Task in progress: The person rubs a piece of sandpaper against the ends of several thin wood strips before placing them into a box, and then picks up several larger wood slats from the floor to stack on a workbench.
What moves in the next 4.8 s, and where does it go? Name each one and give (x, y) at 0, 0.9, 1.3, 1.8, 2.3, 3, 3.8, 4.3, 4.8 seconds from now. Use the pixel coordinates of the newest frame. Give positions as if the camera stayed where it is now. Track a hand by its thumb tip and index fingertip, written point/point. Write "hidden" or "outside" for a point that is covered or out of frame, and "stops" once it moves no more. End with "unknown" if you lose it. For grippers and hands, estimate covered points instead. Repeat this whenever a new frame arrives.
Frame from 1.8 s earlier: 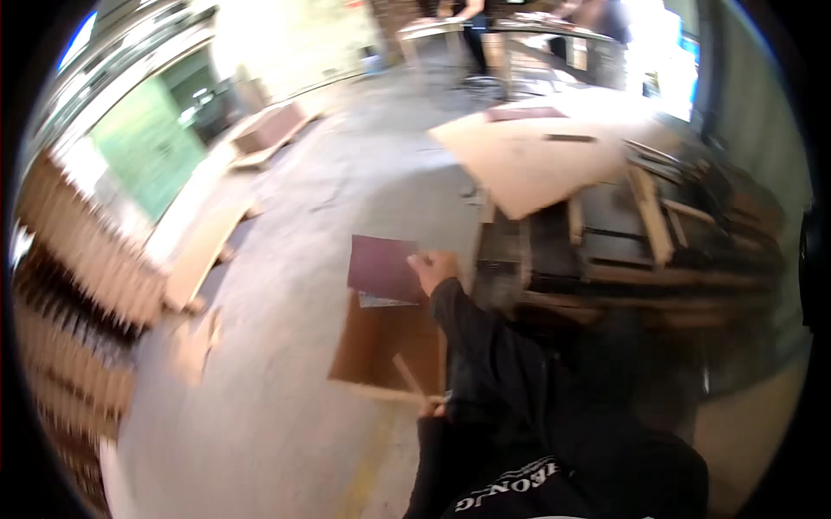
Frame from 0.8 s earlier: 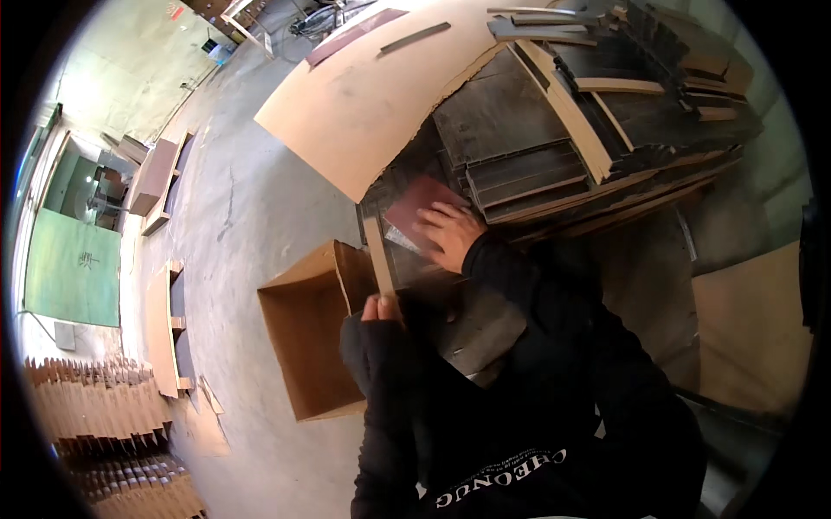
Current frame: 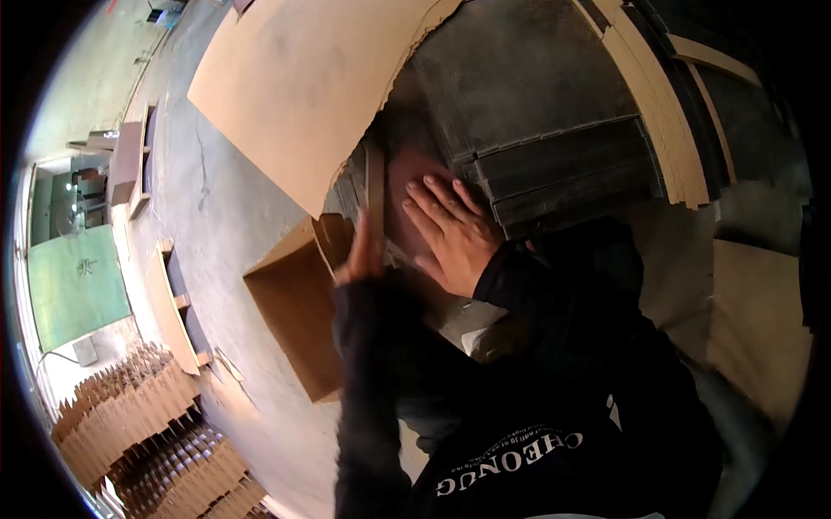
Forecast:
maroon sandpaper sheet: (413, 201) (407, 198) (414, 193) (404, 192) (392, 193) (394, 187) (397, 185) (408, 183) (398, 187)
thin wood strip: (374, 201) (391, 239) (387, 310) (339, 347) (329, 220) (374, 248) (382, 247) (373, 203) (390, 219)
left hand: (373, 244)/(360, 212) (399, 250)/(384, 214) (373, 344)/(362, 313) (314, 484)/(327, 364) (350, 212)/(342, 212) (370, 272)/(358, 253) (392, 276)/(373, 245) (388, 248)/(361, 214) (399, 243)/(377, 209)
right hand: (422, 256)/(412, 200) (410, 251)/(409, 199) (421, 243)/(422, 193) (410, 242)/(406, 191) (399, 238)/(394, 200) (401, 249)/(400, 195) (404, 249)/(406, 194) (417, 245)/(416, 191) (407, 241)/(405, 194)

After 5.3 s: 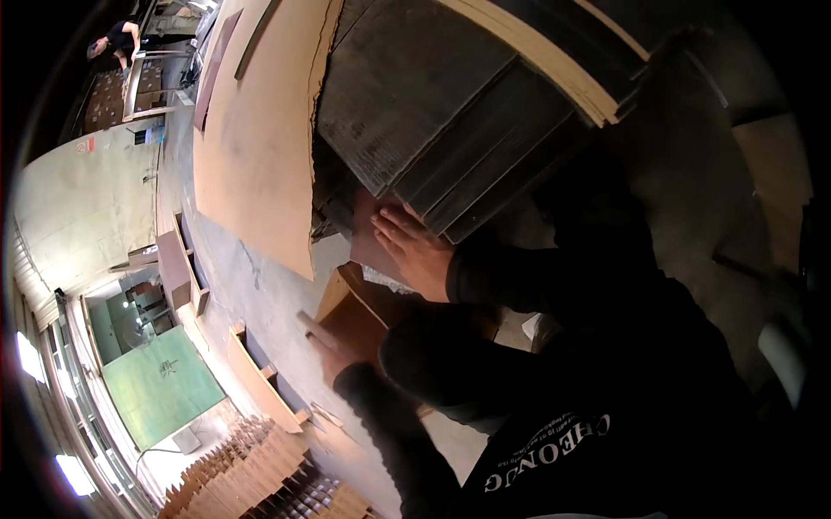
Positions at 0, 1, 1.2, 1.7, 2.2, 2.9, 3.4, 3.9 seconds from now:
maroon sandpaper sheet: (377, 237) (372, 214) (386, 231) (385, 224) (381, 228) stops
thin wood strip: hidden (374, 161) (379, 288) (389, 254) (356, 219) (370, 319) (297, 278) (277, 278)
large tan fiberboard sheet: (262, 130) (262, 130) (262, 130) (262, 130) (262, 130) (262, 130) (262, 130) (220, 98)
left hand: (339, 340)/(310, 340) (420, 253)/(392, 182) (409, 334)/(378, 312) (413, 299)/(388, 279) (388, 253)/(351, 228) (378, 363)/(360, 350) (271, 313)/(267, 304) (267, 306)/(253, 302)

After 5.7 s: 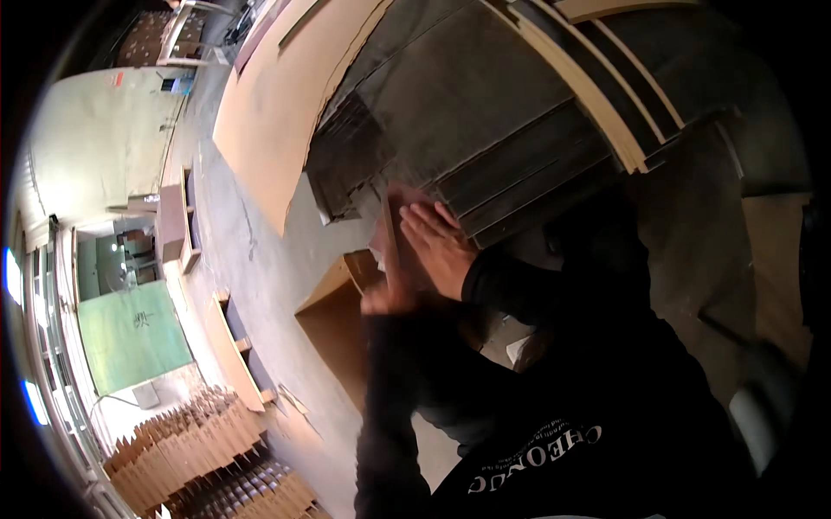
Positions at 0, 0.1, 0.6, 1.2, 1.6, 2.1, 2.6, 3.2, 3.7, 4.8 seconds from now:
maroon sandpaper sheet: (405, 228) (406, 221) (403, 230) (405, 223) (388, 210) (394, 219) (400, 229) (407, 228) (409, 215) (404, 225)
thin wood strip: (391, 247) (403, 259) (337, 345) hidden hidden hidden hidden hidden hidden hidden
thin wood strip: (621, 5) (621, 5) (621, 5) (621, 5) (621, 5) (609, 3) (371, 260) (406, 236) (389, 204) (388, 264)
left hand: (406, 265)/(382, 237) (411, 289)/(390, 259) (359, 366)/(338, 348) (361, 212)/(355, 199) (591, 3)/outside (556, 15)/outside (404, 306)/(390, 285) (421, 272)/(394, 242) (406, 249)/(384, 215) (403, 294)/(380, 268)

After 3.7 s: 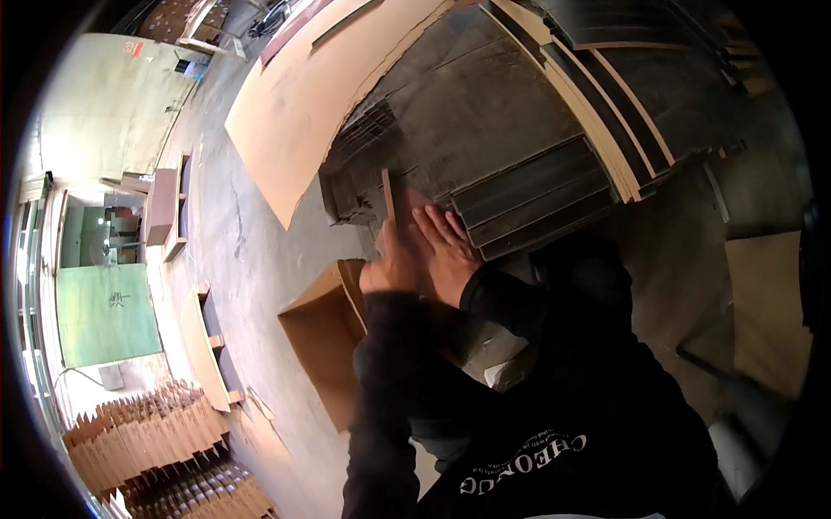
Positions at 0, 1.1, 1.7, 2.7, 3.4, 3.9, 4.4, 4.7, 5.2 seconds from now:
maroon sandpaper sheet: (412, 227) (406, 236) (409, 236) (406, 246) (393, 238) (392, 244) (390, 251) (389, 254) (405, 230)
thin wood strip: (391, 217) (383, 273) (383, 260) hidden hidden hidden hidden hidden hidden
thin wood strip: (631, 45) (631, 45) (631, 45) (631, 45) (631, 45) (631, 45) (623, 39) (336, 237) (389, 260)
left hand: (404, 260)/(388, 225) (397, 302)/(377, 275) (391, 281)/(377, 256) (330, 214)/(328, 201) (342, 218)/(356, 214) (580, 60)/(574, 36) (535, 66)/(541, 56) (365, 279)/(358, 269) (404, 287)/(382, 266)
right hand: (426, 262)/(418, 225) (417, 266)/(411, 227) (420, 267)/(415, 228) (418, 280)/(414, 237) (402, 269)/(397, 232) (400, 267)/(399, 231) (401, 270)/(400, 236) (404, 264)/(400, 233) (420, 265)/(414, 227)

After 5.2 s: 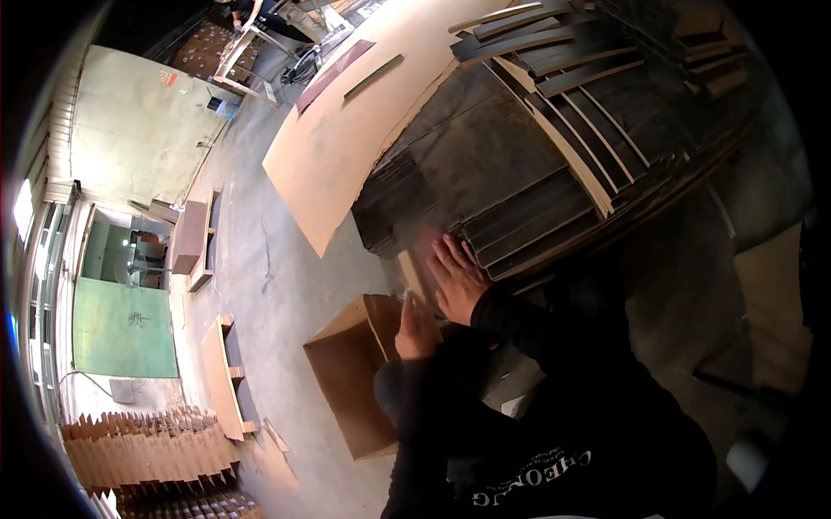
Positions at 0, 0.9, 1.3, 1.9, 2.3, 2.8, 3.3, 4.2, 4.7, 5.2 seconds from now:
thin wood strip: (414, 285) (423, 299) (426, 303) (405, 257) (401, 248) (425, 287) (424, 299) (414, 246) (419, 230) (370, 344)
left hand: (427, 312)/(407, 292) (429, 323)/(418, 296) (429, 324)/(416, 298) (414, 287)/(402, 263) (405, 276)/(391, 254) (434, 321)/(414, 296) (426, 327)/(415, 301) (421, 278)/(412, 257) (423, 259)/(415, 240) (388, 352)/(374, 339)

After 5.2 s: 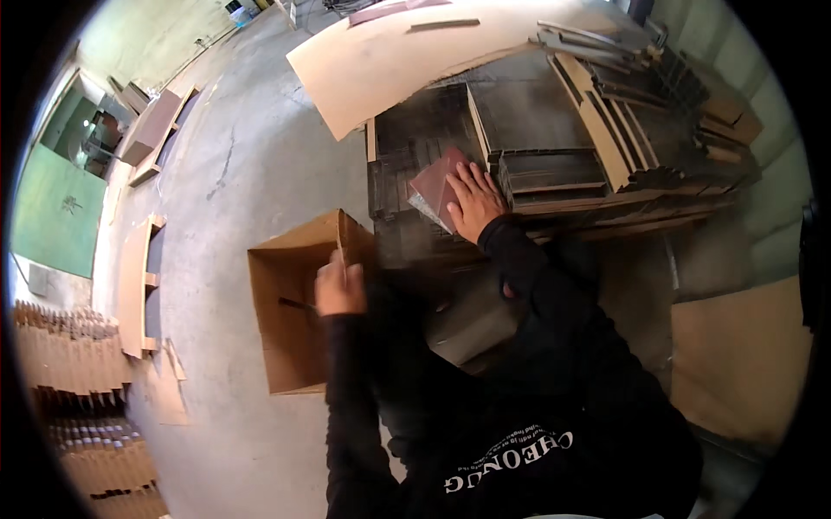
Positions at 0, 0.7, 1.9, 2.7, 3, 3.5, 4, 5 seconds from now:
thin wood strip: hidden (640, 98) (505, 147) (431, 195) (442, 163) (442, 180) (442, 179) (440, 186)
left hand: (354, 269)/(344, 251) (593, 164)/(566, 141) (484, 190)/(499, 180) (412, 231)/(411, 197) (411, 201)/(415, 167) (409, 223)/(413, 188) (412, 228)/(413, 194) (412, 233)/(411, 203)
right hand: (453, 205)/(454, 174) (436, 210)/(438, 178) (445, 209)/(447, 179) (444, 210)/(446, 178) (435, 216)/(441, 181) stops

